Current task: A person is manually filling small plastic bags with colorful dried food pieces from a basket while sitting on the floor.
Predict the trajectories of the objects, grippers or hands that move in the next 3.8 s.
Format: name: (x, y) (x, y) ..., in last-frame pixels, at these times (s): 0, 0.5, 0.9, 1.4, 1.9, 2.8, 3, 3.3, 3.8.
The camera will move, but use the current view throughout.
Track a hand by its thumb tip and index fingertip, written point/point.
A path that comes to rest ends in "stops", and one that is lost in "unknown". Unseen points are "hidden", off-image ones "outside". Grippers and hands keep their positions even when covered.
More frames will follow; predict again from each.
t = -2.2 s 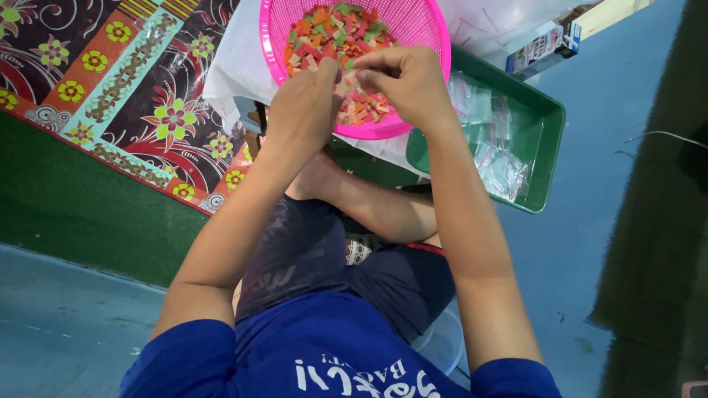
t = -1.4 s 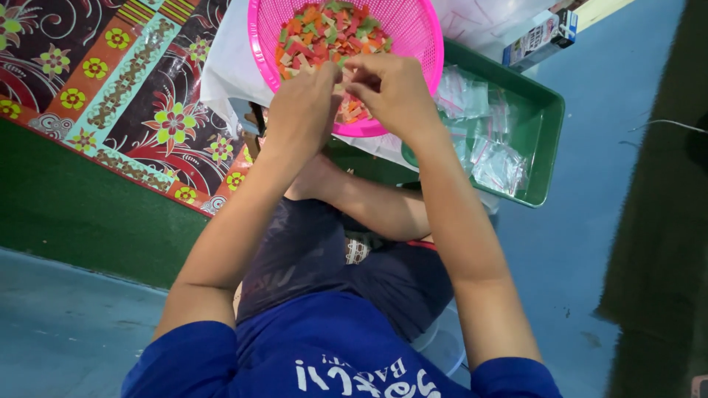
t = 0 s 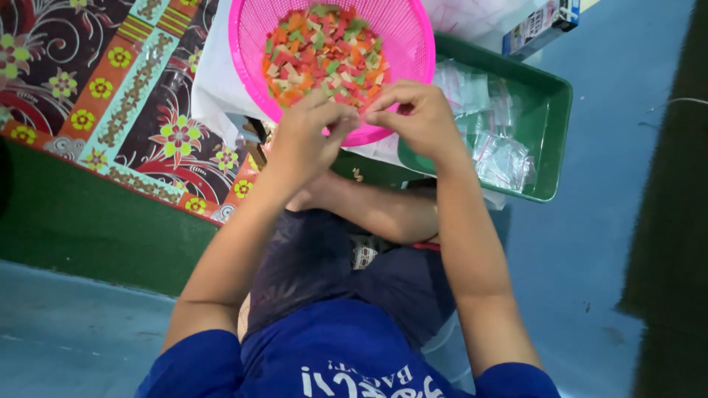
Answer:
small clear zip bag: hidden hidden hidden (485, 135) (373, 210) (374, 250) (379, 251) (378, 266) (375, 263)
left hand: (350, 123)/(353, 117) (358, 205)/(357, 190) (360, 203)/(354, 194) (364, 203)/(367, 188) (384, 238)/(373, 208) (367, 263)/(365, 248) (368, 272)/(369, 255) (383, 284)/(385, 256) (373, 280)/(375, 271)
right hand: (376, 115)/(375, 110) outside (466, 79)/(480, 66) (489, 126)/(490, 129) (390, 194)/(392, 201) (373, 255)/(376, 248) (389, 246)/(393, 243) (379, 259)/(384, 255) (371, 259)/(373, 256)

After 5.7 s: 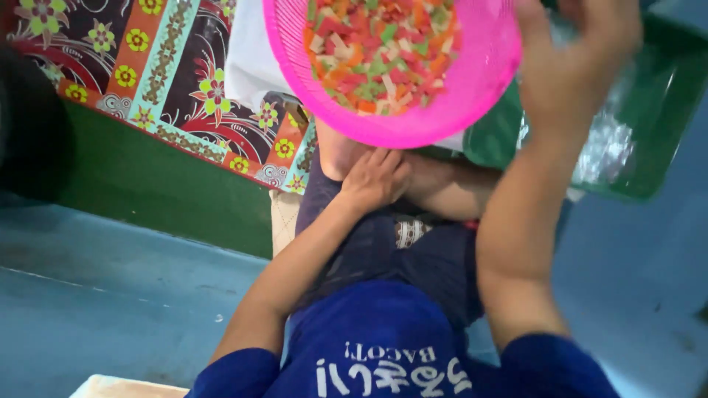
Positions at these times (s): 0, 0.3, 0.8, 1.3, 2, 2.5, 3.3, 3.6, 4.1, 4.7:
small clear zip bag: hidden hidden (549, 148) (425, 214) (406, 206) (383, 215) (396, 233) (389, 244) (355, 110) (345, 39)
left hand: (406, 172)/(404, 165) (408, 171)/(408, 160) (401, 181)/(400, 172) (425, 219)/(413, 213) (403, 210)/(399, 202) (392, 237)/(389, 233) (387, 258)/(392, 255) (376, 255)/(383, 249) (343, 125)/(340, 123) (337, 57)/(336, 38)
right hand: outside (521, 117)/(546, 92) (568, 134)/(570, 126) (439, 215)/(438, 208) (437, 207)/(465, 188) (383, 235)/(390, 229) (398, 243)/(402, 242) (406, 244)/(404, 237) (384, 58)/(394, 28) (422, 5)/outside

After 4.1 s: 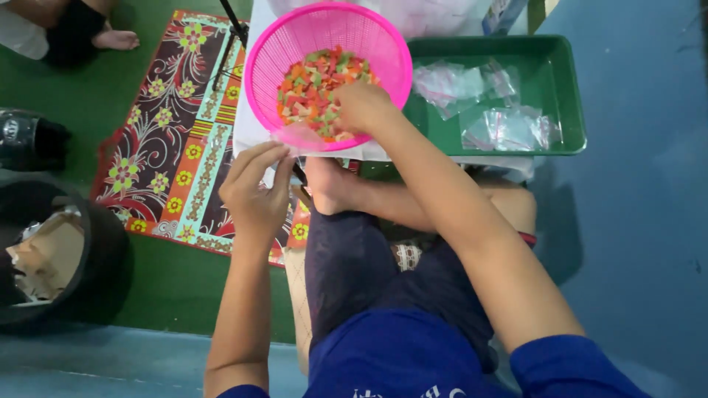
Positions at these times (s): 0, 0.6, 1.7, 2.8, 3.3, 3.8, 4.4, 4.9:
small clear zip bag: (297, 140) (285, 106) (314, 110) (363, 272) (657, 227) hidden hidden hidden
left hand: (292, 153)/(288, 150) (284, 118)/(278, 106) (311, 122)/(298, 100) (357, 272)/(356, 272) (363, 279)/(359, 269) (366, 273)/(363, 270) (374, 259)/(369, 253) (430, 169)/(433, 156)
right hand: (338, 130)/(340, 110) (341, 83)/(333, 79) (321, 101)/(313, 90) (363, 274)/(366, 271) (634, 234)/(639, 240) (395, 172)/(400, 122) (396, 272)/(395, 263) (395, 266)/(393, 262)

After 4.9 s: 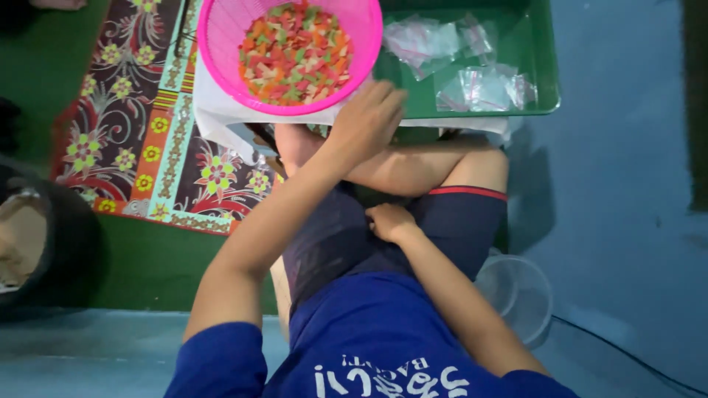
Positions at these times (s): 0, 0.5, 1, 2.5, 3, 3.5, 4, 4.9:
small clear zip bag: hidden hidden (417, 72) (371, 198) (373, 203) (375, 197) (375, 201) (377, 228)
left hand: (399, 114)/(402, 99) (407, 87)/(406, 86) (407, 88)/(403, 88) (366, 204)/(363, 199) (372, 212)/(370, 206) (372, 212)/(371, 208) (371, 216)/(371, 209) (372, 236)/(368, 235)
right hand: (373, 227)/(371, 223) (371, 224)/(369, 222) (369, 226)/(367, 221) (369, 209)/(374, 207) (366, 209)/(379, 206) (373, 206)/(377, 206) (378, 206)/(380, 203) (384, 223)/(383, 216)

